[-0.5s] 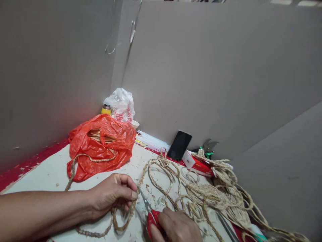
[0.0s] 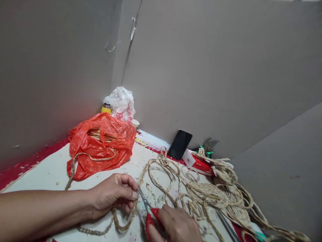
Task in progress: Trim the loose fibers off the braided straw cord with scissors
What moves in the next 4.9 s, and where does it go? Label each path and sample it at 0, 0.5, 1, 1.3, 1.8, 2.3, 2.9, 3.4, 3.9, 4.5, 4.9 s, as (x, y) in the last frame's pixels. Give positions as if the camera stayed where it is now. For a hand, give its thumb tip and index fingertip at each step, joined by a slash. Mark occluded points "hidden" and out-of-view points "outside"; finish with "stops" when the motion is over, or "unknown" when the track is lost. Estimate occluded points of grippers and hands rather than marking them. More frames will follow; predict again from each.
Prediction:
red-handled scissors: hidden (148, 212) (172, 188) (185, 184) (202, 189) (182, 193) (188, 185) (169, 197) (168, 193) (171, 193) (171, 192)
braided straw cord: (138, 188) (137, 188) (149, 202) (164, 212) (164, 213) (158, 219) (156, 221) (154, 216) (152, 218) (150, 215) (150, 211)
left hand: (139, 198)/(136, 191) (139, 198)/(135, 191) (133, 235)/(138, 226) outside (139, 217)/(148, 204) (152, 233)/(149, 231) outside (154, 232)/(154, 230) (149, 241)/(150, 241) (152, 225)/(146, 223) (151, 222)/(146, 217)

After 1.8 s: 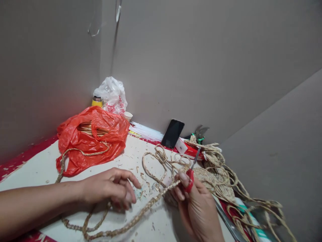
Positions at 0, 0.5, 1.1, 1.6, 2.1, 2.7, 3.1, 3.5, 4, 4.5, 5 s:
red-handled scissors: (191, 173) (173, 179) (179, 171) (161, 184) (159, 180) (163, 180) (163, 179) (157, 186) (160, 184) (162, 183) (149, 187)
braided straw cord: (156, 199) (149, 205) (148, 207) (145, 203) (144, 205) (142, 203) (143, 198) (140, 204) (142, 202) (137, 188) (139, 192)
left hand: (130, 205)/(140, 193) (143, 219)/(141, 217) (127, 230)/(133, 231) (145, 218)/(146, 215) (141, 227)/(142, 227) (144, 211)/(139, 210) (143, 209)/(138, 205) (141, 208)/(136, 210) (145, 221)/(138, 206) (139, 188)/(133, 195) (141, 191)/(136, 200)
right hand: (182, 172)/(182, 186) (160, 182)/(161, 190) (170, 173)/(170, 182) (151, 189)/(152, 202) (153, 183)/(154, 196) (155, 184)/(156, 194) (156, 181)/(156, 193) (148, 189)/(152, 202) (150, 188)/(152, 198) (152, 186)/(153, 196) (140, 194)/(143, 204)

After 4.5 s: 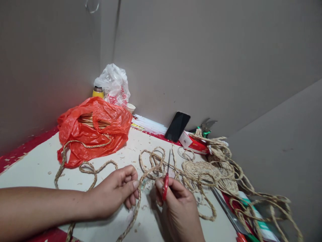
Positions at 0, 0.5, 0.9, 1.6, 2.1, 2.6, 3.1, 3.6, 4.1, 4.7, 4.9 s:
red-handled scissors: (167, 177) (154, 181) (156, 181) (150, 188) (150, 191) (149, 189) (149, 187) (149, 188) stops
braided straw cord: (141, 182) (143, 185) (144, 192) (134, 173) (135, 174) (135, 173) (135, 175) (135, 177) (133, 173) stops
left hand: (144, 182)/(137, 188) (146, 185)/(140, 193) (148, 211)/(141, 195) (138, 180)/(138, 171) (140, 179)/(138, 174) (140, 179)/(137, 172) (139, 178)/(137, 172) (137, 176)/(139, 170) (138, 172)/(137, 170) (139, 171)/(135, 167) (139, 175)/(136, 169)
right hand: (156, 180)/(157, 189) (144, 187)/(147, 197) (144, 188)/(149, 198) (154, 198)/(160, 197) (152, 199)/(161, 207) (152, 195)/(160, 205) (152, 193)/(158, 200) (153, 194)/(159, 203) (152, 196)/(158, 198) (152, 196)/(160, 207) (151, 197)/(159, 206)

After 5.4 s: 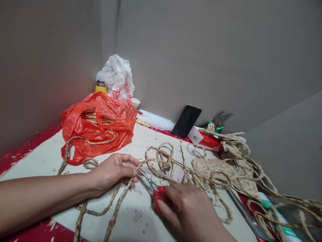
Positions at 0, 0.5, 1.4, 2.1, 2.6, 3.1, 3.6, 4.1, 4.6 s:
red-handled scissors: (155, 190) (154, 191) (161, 180) (173, 165) (186, 153) (192, 143) (163, 151) (181, 155) (189, 146)
braided straw cord: (136, 169) (139, 175) (138, 171) (132, 171) (133, 170) (132, 173) (140, 181) (144, 187) (144, 176)
left hand: (142, 173)/(139, 166) (142, 178)/(142, 173) (138, 175)/(140, 166) (128, 176)/(136, 168) (123, 169)/(127, 174) (121, 177)/(133, 176) (144, 194)/(139, 192) (137, 194)/(129, 199) (139, 187)/(144, 180)
right hand: (159, 196)/(166, 205) (159, 196)/(165, 205) (163, 187)/(168, 203) (164, 167)/(160, 155) (183, 165)/(179, 160) (185, 155)/(182, 145) (163, 162)/(159, 152) (174, 161)/(172, 156) (181, 151)/(180, 147)

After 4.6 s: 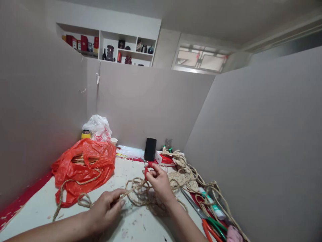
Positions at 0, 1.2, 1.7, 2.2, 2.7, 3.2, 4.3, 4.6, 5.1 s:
red-handled scissors: (148, 167) (147, 173) (149, 171) (134, 184) (152, 168) (188, 158) (158, 155) (135, 186) (134, 192)
braided straw cord: (127, 194) (121, 176) (118, 176) (125, 188) (125, 177) (131, 164) (116, 173) (117, 181) (121, 184)
left hand: (124, 200)/(127, 198) (111, 170)/(113, 168) (102, 169)/(105, 165) (123, 187)/(124, 191) (113, 170)/(109, 178) (97, 153)/(91, 159) (114, 176)/(117, 176) (116, 183)/(121, 179) (119, 188)/(124, 181)
right hand: (144, 171)/(145, 169) (143, 174)/(145, 173) (144, 175)/(145, 172) (129, 191)/(129, 187) (148, 173)/(145, 176) (178, 159)/(181, 168) (149, 158)/(151, 157) (130, 191)/(132, 194) (135, 199)/(138, 201)

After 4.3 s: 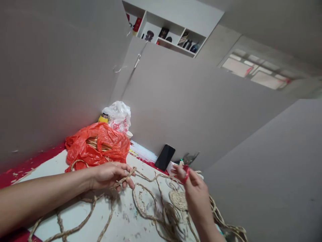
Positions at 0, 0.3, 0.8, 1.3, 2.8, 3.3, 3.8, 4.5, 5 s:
red-handled scissors: (188, 171) (148, 193) (142, 197) (141, 199) (142, 200) (144, 196) (142, 200) (137, 210) (153, 191)
braided straw cord: (133, 173) (132, 181) (132, 185) (131, 189) (130, 188) (130, 185) (128, 184) (126, 175) (131, 187)
left hand: (131, 176)/(132, 175) (132, 185)/(135, 180) (131, 190)/(135, 181) (131, 193)/(135, 184) (130, 189)/(134, 184) (130, 185)/(133, 182) (131, 184)/(131, 181) (131, 183)/(128, 179) (134, 184)/(137, 184)
right hand: (177, 170)/(174, 168) (141, 196)/(141, 199) (142, 205)/(145, 208) (141, 206)/(146, 211) (142, 204)/(146, 216) (142, 200)/(148, 213) (141, 206)/(146, 217) (139, 215)/(145, 224) (144, 199)/(142, 209)

